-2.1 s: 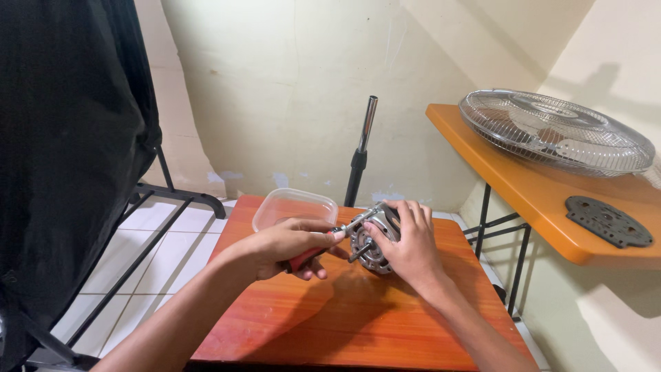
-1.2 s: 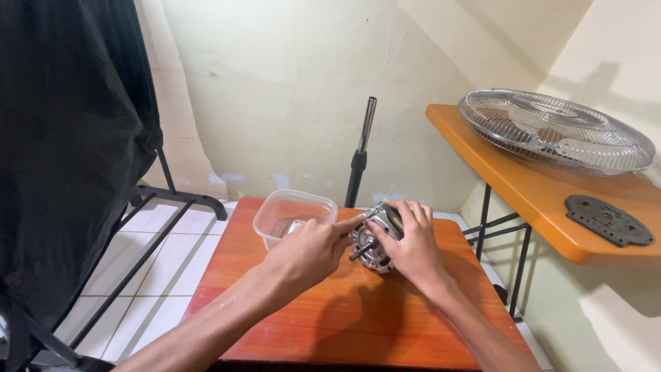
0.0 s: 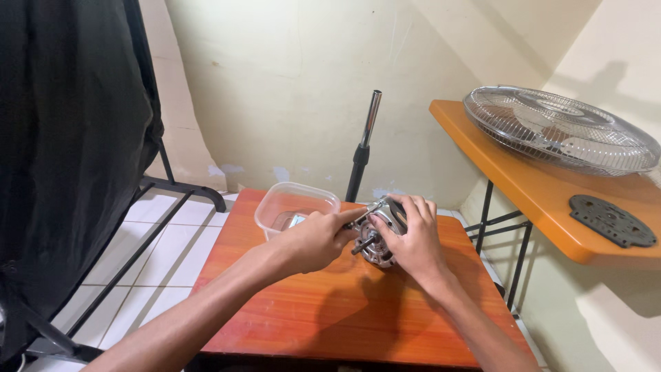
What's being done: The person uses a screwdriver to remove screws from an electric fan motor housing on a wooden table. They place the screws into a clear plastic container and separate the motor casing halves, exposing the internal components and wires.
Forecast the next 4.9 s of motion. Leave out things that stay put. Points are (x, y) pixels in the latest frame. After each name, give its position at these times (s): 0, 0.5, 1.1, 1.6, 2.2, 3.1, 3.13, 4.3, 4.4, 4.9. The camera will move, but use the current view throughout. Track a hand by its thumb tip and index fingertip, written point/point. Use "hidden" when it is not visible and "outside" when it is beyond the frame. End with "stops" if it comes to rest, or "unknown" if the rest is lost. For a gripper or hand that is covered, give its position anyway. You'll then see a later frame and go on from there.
red-handled screwdriver: (354, 221) (360, 220) (342, 223) (336, 239) (352, 225) (336, 241) (335, 242) (334, 247) (342, 234) (351, 230)
left hand: (358, 231)/(366, 205) (354, 238)/(360, 207) (352, 232)/(344, 228) (344, 226)/(359, 223) (348, 234)/(360, 213) (358, 223)/(373, 211) (357, 225)/(372, 212) (360, 230)/(364, 239) (361, 233)/(368, 234) (359, 235)/(353, 221)

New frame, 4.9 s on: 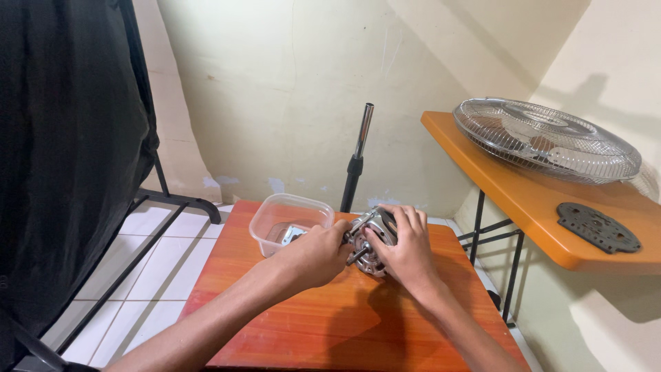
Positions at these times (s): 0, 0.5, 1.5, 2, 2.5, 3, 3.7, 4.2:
red-handled screwdriver: (346, 238) (332, 243) (338, 235) (338, 235) (335, 228) (338, 231) (349, 207) (361, 206)
left hand: (354, 243)/(348, 229) (346, 229)/(363, 225) (343, 244)/(320, 250) (341, 244)/(320, 248) (344, 232)/(343, 247) (345, 241)/(326, 240) (361, 227)/(351, 220) (374, 219)/(361, 212)
right hand: (367, 231)/(380, 207) (367, 229)/(383, 207) (368, 229)/(381, 209) (368, 232)/(383, 208) (366, 230)/(380, 207) (367, 231)/(382, 208) (379, 248)/(379, 211) (380, 246)/(391, 201)

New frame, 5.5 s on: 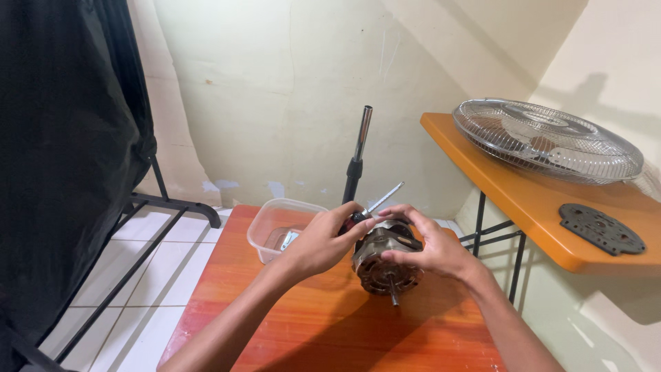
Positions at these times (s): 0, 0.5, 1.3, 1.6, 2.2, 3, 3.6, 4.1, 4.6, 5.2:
red-handled screwdriver: (358, 218) (273, 195) (276, 221) (275, 221) (277, 223) (277, 226) stops
clear plastic container: (284, 229) (284, 229) (295, 232) (291, 234) (292, 233) (301, 230) stops
square metal bracket: (290, 240) (290, 240) (312, 255) (317, 251) (317, 244) (309, 241) (304, 241) (300, 235) (300, 238) (293, 239)
left hand: (374, 220)/(362, 221) (295, 218)/(270, 201) (285, 227)/(273, 221) (283, 228)/(270, 222) (285, 227)/(271, 223) (281, 234)/(270, 224) (279, 230)/(267, 223) stops
right hand: (385, 259)/(381, 217) (325, 239)/(318, 226) (319, 246)/(315, 242) (321, 241)/(311, 229) (330, 247)/(326, 243) (334, 246)/(326, 242) (327, 235)/(330, 227) (337, 236)/(333, 235) (337, 237)/(330, 238) (331, 242)/(327, 237)

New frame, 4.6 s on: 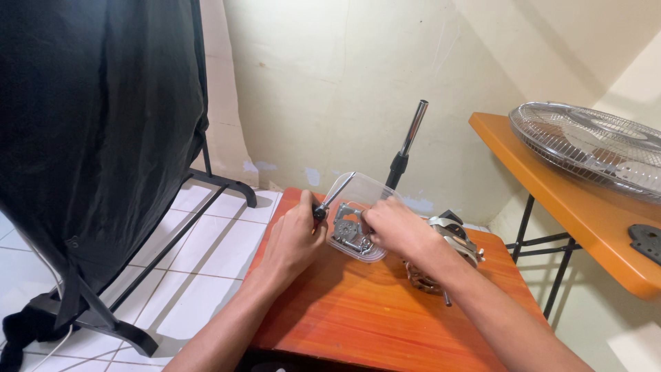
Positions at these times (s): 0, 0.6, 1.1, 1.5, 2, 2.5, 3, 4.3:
red-handled screwdriver: (319, 212) (316, 213) (316, 215) (317, 216) (314, 214) (329, 204) (458, 233) (460, 247)
metal fan motor: (442, 255) (442, 255) (442, 255) (442, 255) (442, 255) (442, 255) (462, 269) (459, 272)
long metal screw: hidden hidden hidden hidden (370, 220) (442, 222) (467, 235) hidden
left hand: (323, 221)/(312, 209) (323, 216)/(310, 212) (322, 220)/(311, 212) (324, 220)/(312, 209) (325, 218)/(312, 204) (338, 210)/(329, 205) (483, 245)/(470, 226) (461, 229)/(457, 221)
right hand: (376, 231)/(369, 231) (371, 235)/(367, 230) (368, 253)/(361, 248) (365, 251)/(357, 245) (382, 224)/(377, 218) (451, 228)/(447, 222) (481, 243)/(477, 234) (470, 245)/(464, 239)

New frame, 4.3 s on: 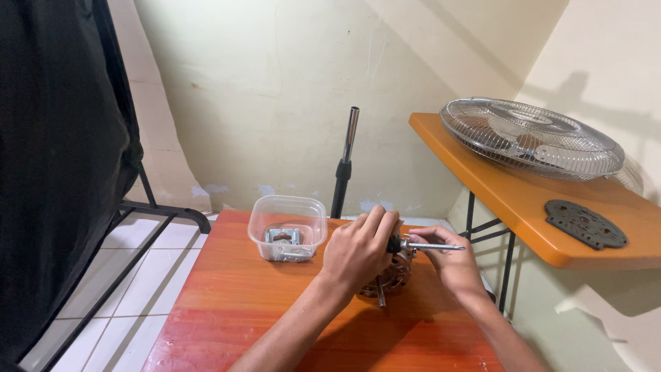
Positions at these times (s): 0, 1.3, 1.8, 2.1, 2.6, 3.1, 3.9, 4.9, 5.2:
red-handled screwdriver: (396, 244) (355, 214) (360, 217) (360, 217) (362, 217) (361, 216) (359, 215) stops
metal fan motor: (386, 269) (363, 251) stops
long metal screw: hidden (394, 247) (398, 244) (390, 246) (389, 249) (389, 244) (403, 241) (390, 232) (393, 238)
left hand: (395, 226)/(390, 219) (351, 219)/(349, 204) (356, 227)/(344, 209) (355, 227)/(344, 210) (359, 227)/(345, 210) (358, 227)/(344, 212) (359, 227)/(344, 212) (350, 221)/(342, 207) (357, 219)/(347, 206)
right hand: (415, 239)/(410, 234) (404, 254)/(397, 243) (406, 252)/(405, 238) (398, 257)/(391, 244) (396, 261)/(392, 244) (398, 256)/(398, 247) (407, 250)/(412, 245) (397, 242)/(399, 238) (403, 249)/(402, 243)

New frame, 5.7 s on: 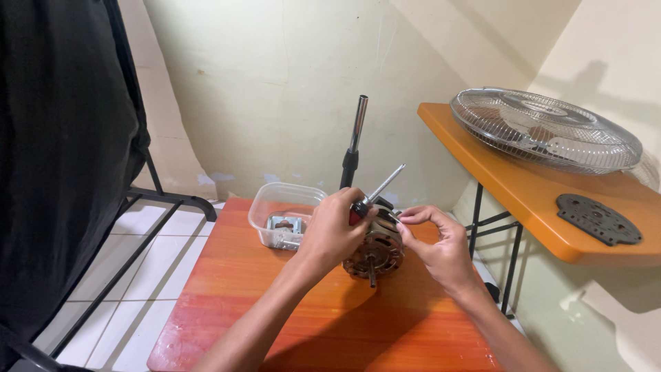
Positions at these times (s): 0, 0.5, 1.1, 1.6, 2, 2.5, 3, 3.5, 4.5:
red-handled screwdriver: (360, 208) (291, 230) (277, 260) (279, 255) (286, 254) (266, 259) stops
metal fan motor: (376, 244) (375, 236) (375, 236) (375, 236) (375, 236) (377, 238) (379, 243) (385, 242) (390, 234)
long metal screw: (395, 218) (328, 255) (316, 258) (307, 262) hidden hidden hidden hidden (412, 232)
left hand: (375, 210)/(359, 210) (309, 237)/(302, 236) (292, 272)/(283, 264) (287, 261)/(289, 249) (289, 269)/(285, 254) (385, 256)/(375, 199) (377, 239)/(384, 215) (397, 264)/(390, 220) (411, 265)/(386, 220)
right hand: (400, 230)/(404, 224) (336, 263)/(338, 256) (325, 285)/(315, 276) (332, 281)/(320, 267) (427, 230)/(417, 210) (404, 271)/(407, 229) (406, 264)/(410, 228) (413, 259)/(411, 229) (416, 238)/(418, 233)

